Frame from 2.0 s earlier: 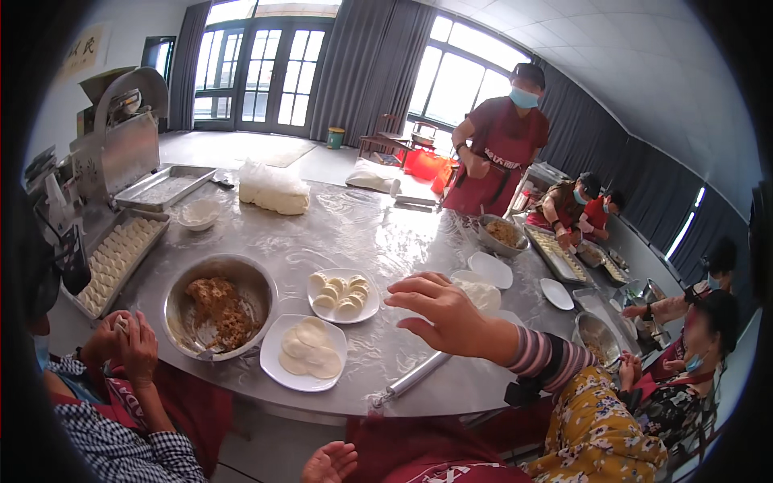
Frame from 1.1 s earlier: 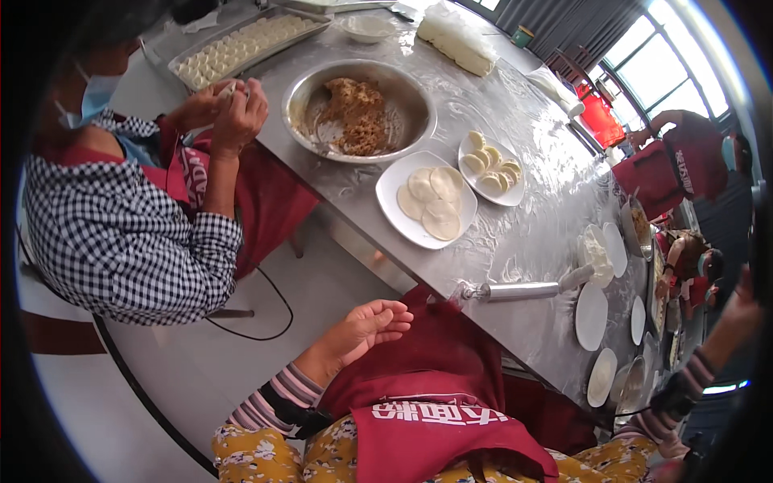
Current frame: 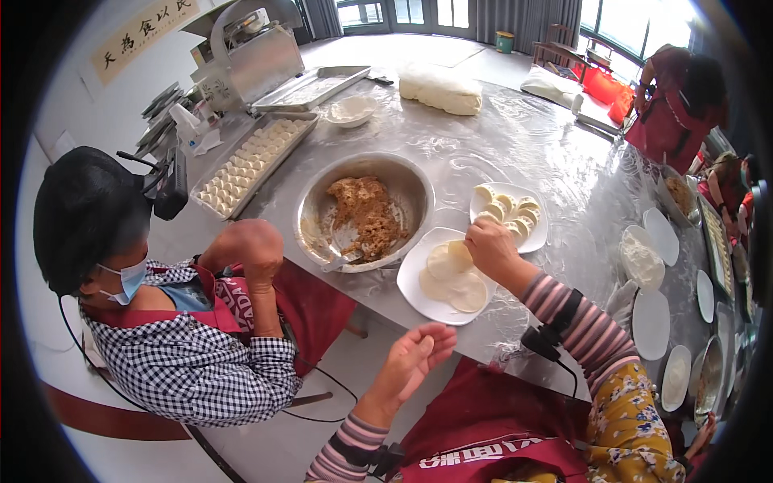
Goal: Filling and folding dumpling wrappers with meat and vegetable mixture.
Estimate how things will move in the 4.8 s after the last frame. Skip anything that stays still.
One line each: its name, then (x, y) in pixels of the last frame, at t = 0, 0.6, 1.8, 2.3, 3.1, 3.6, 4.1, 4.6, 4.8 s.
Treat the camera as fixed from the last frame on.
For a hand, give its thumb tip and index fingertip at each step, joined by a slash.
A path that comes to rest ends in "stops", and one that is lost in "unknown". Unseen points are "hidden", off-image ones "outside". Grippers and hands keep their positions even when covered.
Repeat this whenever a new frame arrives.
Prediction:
round dumpling wrapper: (448, 260) (405, 332) (374, 344) (366, 341) (350, 334) (344, 334) (342, 328) (331, 314) (328, 305)
flat metal filling spatula: (339, 261) (339, 261) (356, 231) (372, 223) (368, 218) (358, 224) (360, 237) (350, 239) (360, 233)
left hand: (430, 336)/(443, 326) (401, 322)/(404, 313) (368, 340)/(373, 327) (359, 336)/(369, 326) (340, 330)/(354, 319) (334, 330)/(349, 319) (329, 324)/(345, 314) (316, 311)/(331, 299) (310, 301)/(327, 288)
right hand: (472, 243)/(472, 243) (391, 307)/(385, 286) (363, 218)/(367, 220) (376, 207)/(382, 211) (371, 205)/(377, 207) (363, 208)/(369, 213) (360, 217)/(362, 224) (360, 225)/(361, 230) (375, 213)/(377, 219)

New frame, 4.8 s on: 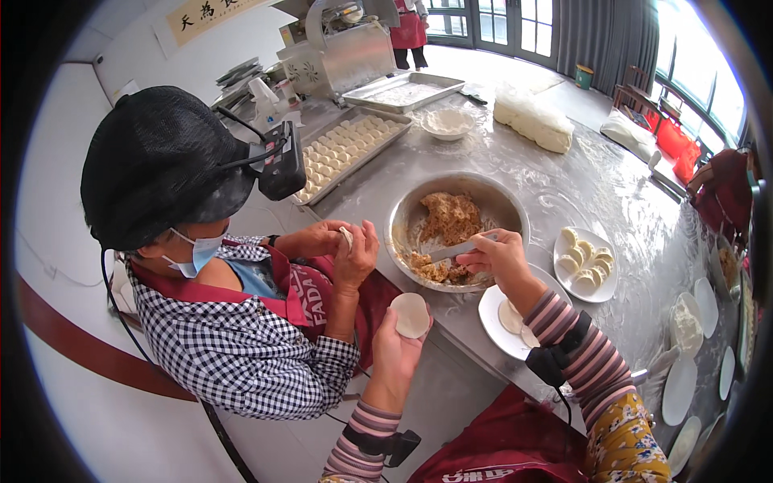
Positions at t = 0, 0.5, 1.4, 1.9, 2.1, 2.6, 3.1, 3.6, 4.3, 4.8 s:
round dumpling wrapper: (409, 315) (440, 325) (437, 337) (425, 334) (418, 322) (401, 285) (410, 302) (434, 327) (486, 391) (488, 389)
flat metal filling spatula: (454, 250) (457, 339) (466, 244) (430, 237) (430, 250) (435, 252) (432, 329) (457, 363) (543, 372) (534, 372)
left hand: (388, 307)/(407, 297) (406, 313)/(441, 304) (405, 326)/(438, 316) (396, 324)/(427, 315) (389, 313)/(416, 303) (373, 276)/(398, 263) (379, 293)/(409, 282) (399, 315)/(435, 306) (456, 364)/(501, 367) (459, 363)/(503, 368)
right hand: (475, 234)/(474, 240) (487, 362)/(481, 350) (484, 237)/(480, 235) (440, 234)/(440, 232) (439, 242)/(440, 244) (463, 241)/(455, 244) (464, 356)/(451, 345) (488, 389)/(477, 381) (575, 351)/(566, 354) (570, 344)/(560, 348)

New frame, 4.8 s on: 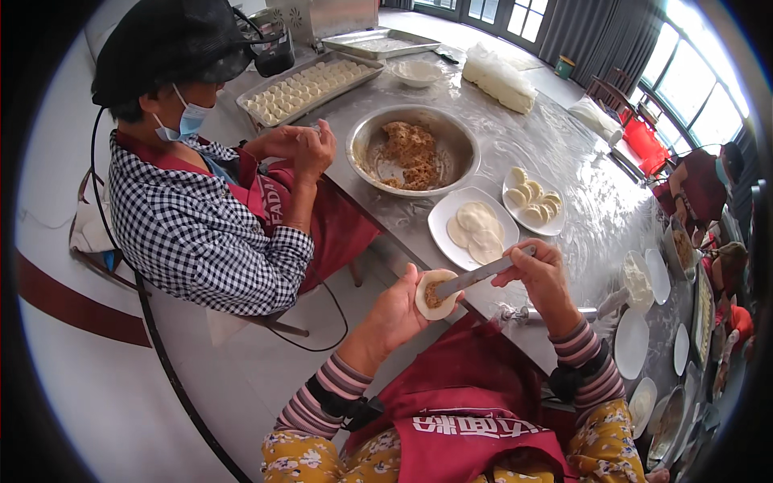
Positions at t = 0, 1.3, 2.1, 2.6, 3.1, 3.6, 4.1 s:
round dumpling wrapper: (436, 295) (407, 274) (478, 331) stops
flat metal filling spatula: (482, 273) (429, 201) stops
left hand: (407, 263)/(451, 274) (374, 258)/(409, 256) (487, 345)/(488, 315) (482, 344)/(486, 326) (482, 348)/(483, 323) (484, 348)/(485, 326) (483, 341)/(480, 323)
right hand: (516, 250)/(506, 256) (448, 233)/(436, 210) (501, 336)/(513, 319) (486, 346)/(497, 332) (492, 339)/(496, 336) (487, 339)/(494, 332) (492, 338)/(500, 330)

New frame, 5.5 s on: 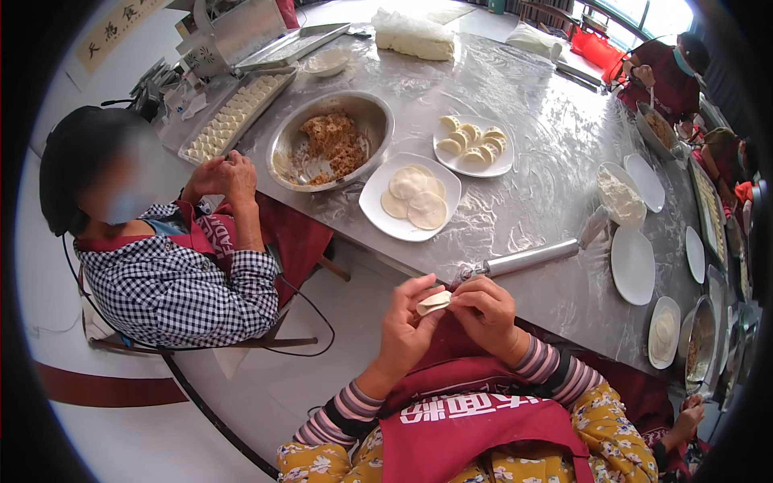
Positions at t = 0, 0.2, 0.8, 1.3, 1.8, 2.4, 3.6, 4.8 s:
left hand: (439, 305)/(434, 282) (435, 303)/(430, 282) (443, 305)/(438, 278) (437, 310)/(444, 279) (448, 315)/(436, 273) (445, 316)/(451, 297) (450, 303)/(444, 281) (447, 307)/(447, 271)
right hand: (450, 307)/(457, 300) (449, 303)/(457, 293) (449, 304)/(457, 296) (447, 307)/(450, 300) (442, 309)/(444, 302) (434, 308)/(428, 297) (432, 308)/(424, 280) (446, 290)/(443, 265)

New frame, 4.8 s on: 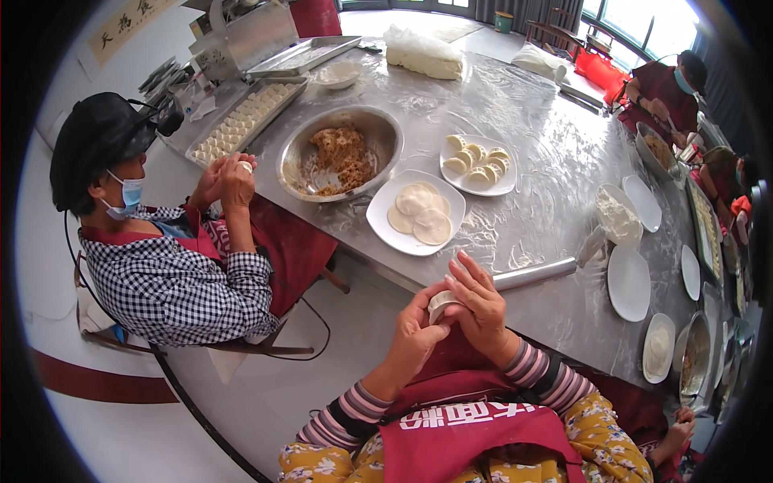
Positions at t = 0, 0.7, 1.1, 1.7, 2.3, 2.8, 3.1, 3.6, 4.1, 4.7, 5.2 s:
round dumpling wrapper: (443, 304) (444, 308) (447, 314) (439, 347) (446, 355) (451, 362) (453, 365) (515, 204) (485, 140) (485, 145) (494, 153)
left hand: (448, 319)/(449, 284) (412, 292)/(454, 290) (418, 292)/(458, 295) (418, 308)/(463, 314) (425, 326)/(467, 324) (432, 339)/(471, 335) (426, 334)/(467, 328) (418, 331)/(451, 329) (393, 332)/(416, 329) (394, 336)/(413, 331) (412, 307)/(418, 309)
right hand: (448, 303)/(447, 279) (449, 306)/(442, 292) (450, 317)/(442, 303) (449, 339)/(440, 333) (448, 367)/(439, 364) (450, 370)/(444, 367) (463, 362)/(450, 349) (511, 207)/(509, 195) (487, 139)/(488, 130) (493, 145)/(490, 141) (542, 309)/(547, 301)

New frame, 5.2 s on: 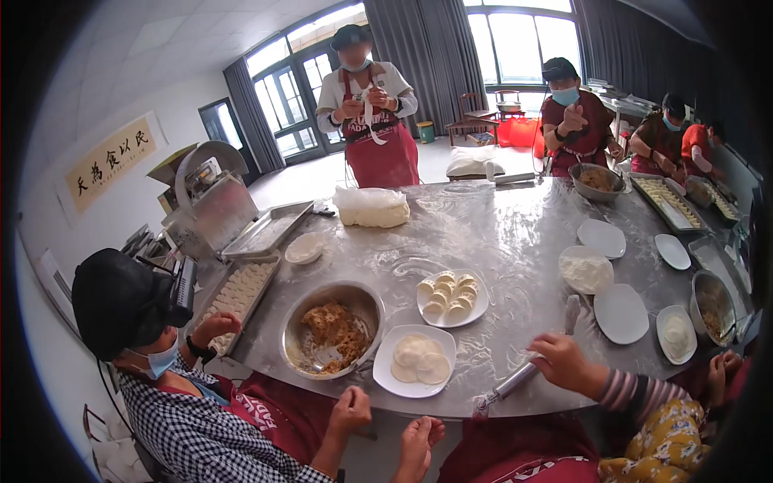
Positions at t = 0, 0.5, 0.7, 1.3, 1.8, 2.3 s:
left hand: (426, 420)/(433, 421) (423, 416)/(427, 421) (423, 418)/(428, 422) (448, 320)/(446, 323) (438, 311)/(436, 311) (429, 421)/(429, 422)
right hand: (533, 362)/(532, 352) (569, 397)/(573, 391) (569, 397)/(574, 392) (573, 405)/(576, 393) (571, 411)/(575, 395) (573, 412)/(572, 402)

